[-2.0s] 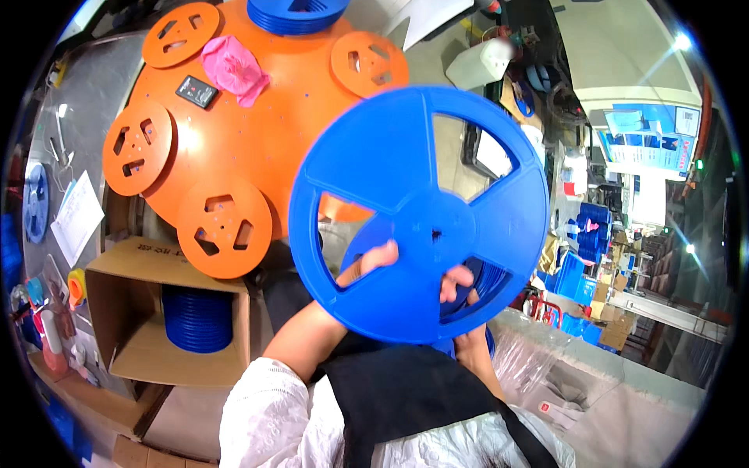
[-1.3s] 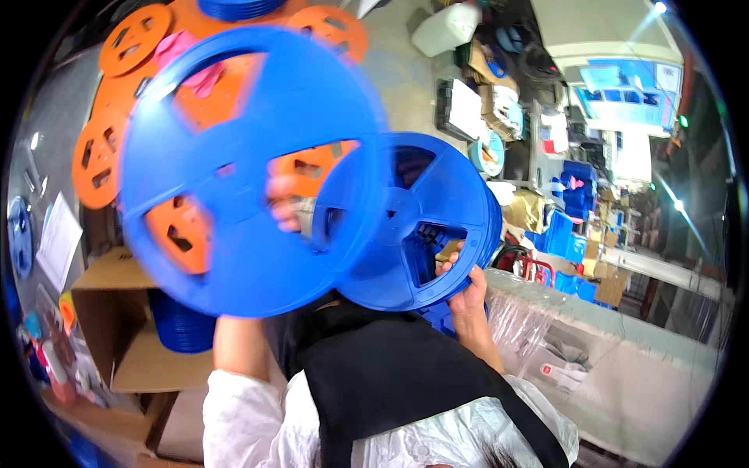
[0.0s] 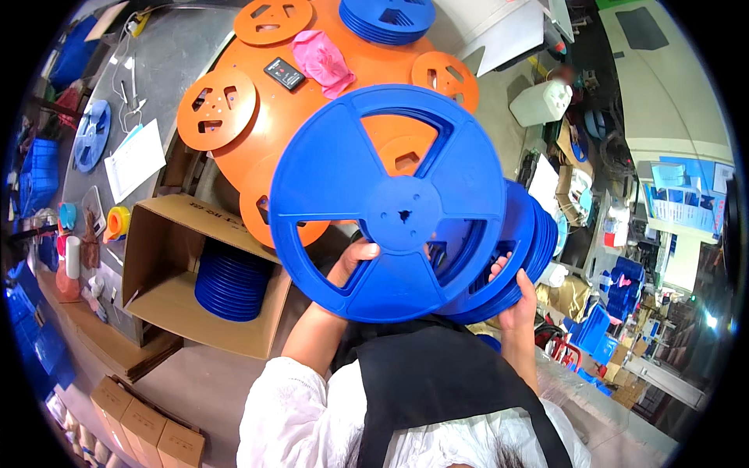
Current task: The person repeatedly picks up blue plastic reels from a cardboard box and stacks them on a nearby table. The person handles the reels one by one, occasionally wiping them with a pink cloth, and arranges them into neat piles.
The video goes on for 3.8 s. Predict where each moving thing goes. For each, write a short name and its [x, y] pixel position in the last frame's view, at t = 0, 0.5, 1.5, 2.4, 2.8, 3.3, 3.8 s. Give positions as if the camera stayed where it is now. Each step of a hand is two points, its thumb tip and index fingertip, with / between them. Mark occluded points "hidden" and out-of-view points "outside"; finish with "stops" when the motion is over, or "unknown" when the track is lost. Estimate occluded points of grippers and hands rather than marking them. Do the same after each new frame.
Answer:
small stack of blue plastic reels: [391, 205] [439, 202] [503, 233] [519, 260] [517, 264] [512, 260] [413, 203]
large stack of blue plastic reels: [497, 252] [499, 256] [511, 262] [523, 291] [522, 292] [515, 289] [490, 253]
left hand: [378, 249]/[418, 223] [415, 238]/[469, 213] [475, 278]/[509, 273] [498, 288]/[521, 299] [498, 288]/[522, 299] [492, 277]/[522, 289] [385, 216]/[442, 207]
right hand: [521, 269]/[509, 254] [526, 278]/[515, 267] [524, 281]/[508, 281] [522, 310]/[509, 315] [520, 309]/[509, 315] [519, 303]/[510, 310] [512, 280]/[506, 265]

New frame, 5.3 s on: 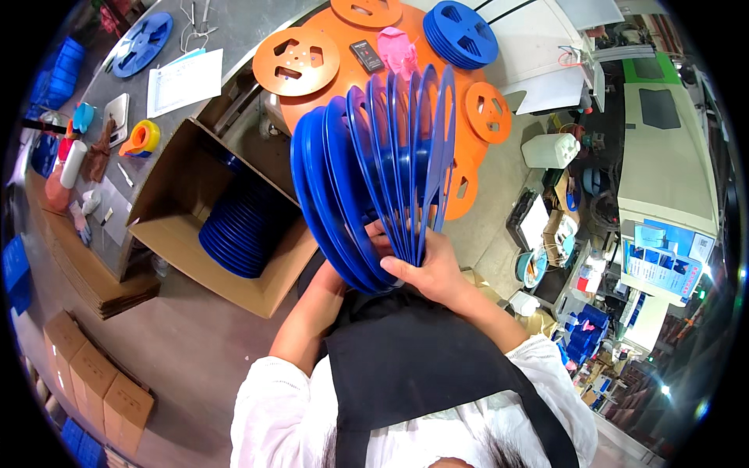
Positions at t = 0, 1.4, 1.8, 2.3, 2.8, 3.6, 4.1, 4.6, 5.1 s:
small stack of blue plastic reels: [337, 199] [339, 201] [287, 198] [208, 232] [208, 183] [234, 232] stops
large stack of blue plastic reels: [410, 170] [462, 231] [448, 228] [404, 226] [406, 224] [402, 220] [394, 184] [378, 154] [371, 158]
left hand: [387, 216]/[398, 203] [333, 226]/[382, 195] [287, 211]/[324, 188] [226, 235]/[218, 227] [224, 186]/[218, 180] [247, 273]/[256, 279] [245, 245]/[249, 241] [228, 206]/[221, 188] [314, 174]/[305, 146]
right hand: [385, 261]/[381, 223] [492, 249]/[480, 235] [472, 240]/[460, 228] [433, 252]/[428, 239] [432, 250]/[433, 244] [435, 246]/[428, 239] [459, 216]/[446, 201] [482, 200]/[465, 173] [475, 192]/[454, 163]

